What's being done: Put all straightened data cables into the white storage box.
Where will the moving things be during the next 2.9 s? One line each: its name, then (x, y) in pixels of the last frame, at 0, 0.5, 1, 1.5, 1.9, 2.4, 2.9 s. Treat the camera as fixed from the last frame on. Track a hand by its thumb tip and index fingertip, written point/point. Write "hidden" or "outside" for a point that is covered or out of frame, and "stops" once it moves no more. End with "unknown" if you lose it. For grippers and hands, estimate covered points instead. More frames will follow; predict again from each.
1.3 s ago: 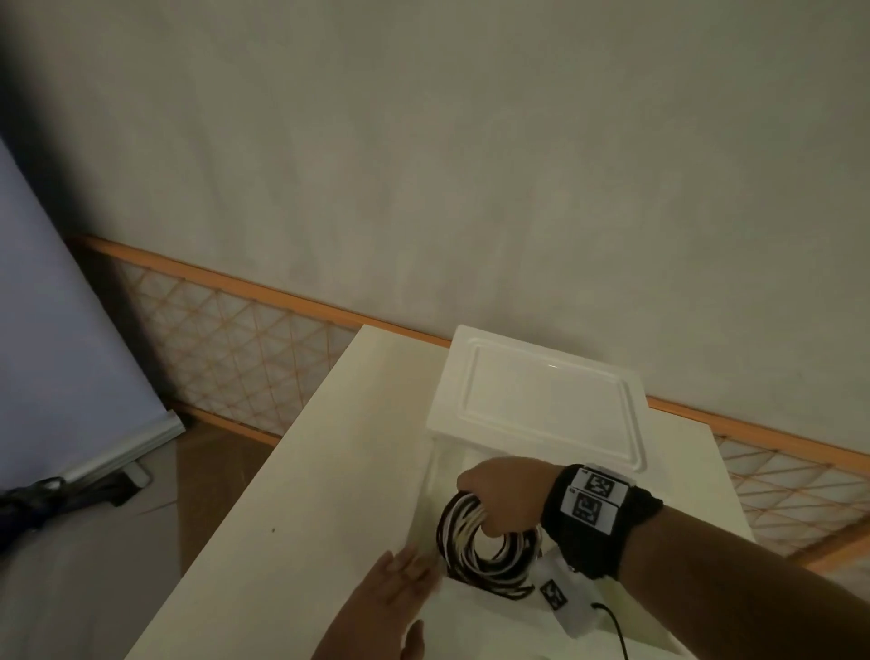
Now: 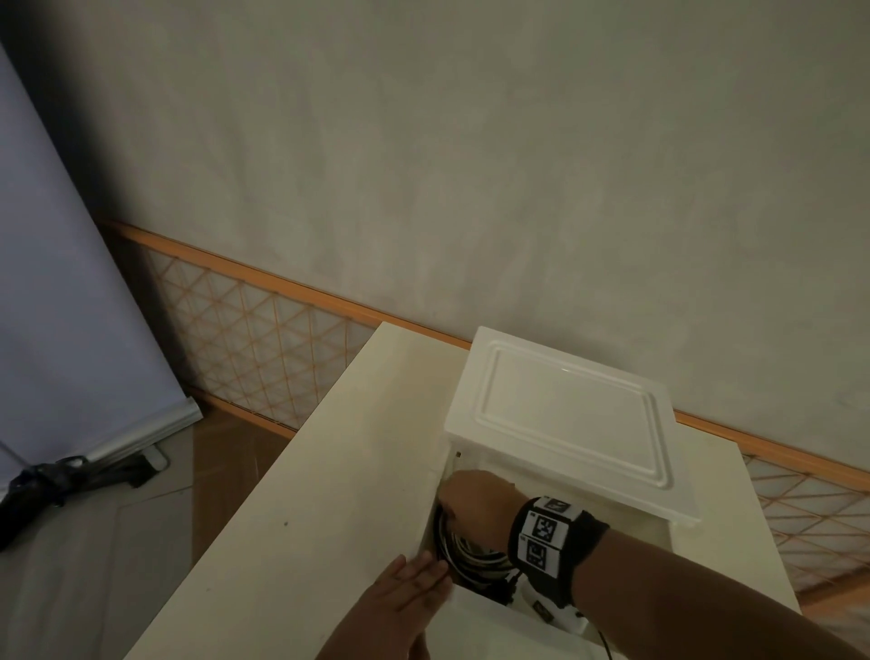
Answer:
coiled black and white cable bundle: (474, 555) (477, 558) (520, 576) (520, 576) (520, 576) (520, 576) hidden
white storage box drawer: (544, 572) (544, 572) (544, 572) (544, 579) (554, 546) (552, 505) (550, 491)
left hand: (430, 603)/(453, 556) (428, 596)/(453, 549) outside/(426, 646) (429, 647)/(425, 618) (455, 604)/(450, 582) (458, 511)/(465, 503) (490, 503)/(450, 463)
right hand: (455, 512)/(451, 503) (461, 569)/(448, 530) (626, 591)/(652, 631) outside/(627, 609) (600, 613)/(640, 557) (659, 574)/(656, 568) (654, 519)/(658, 485)

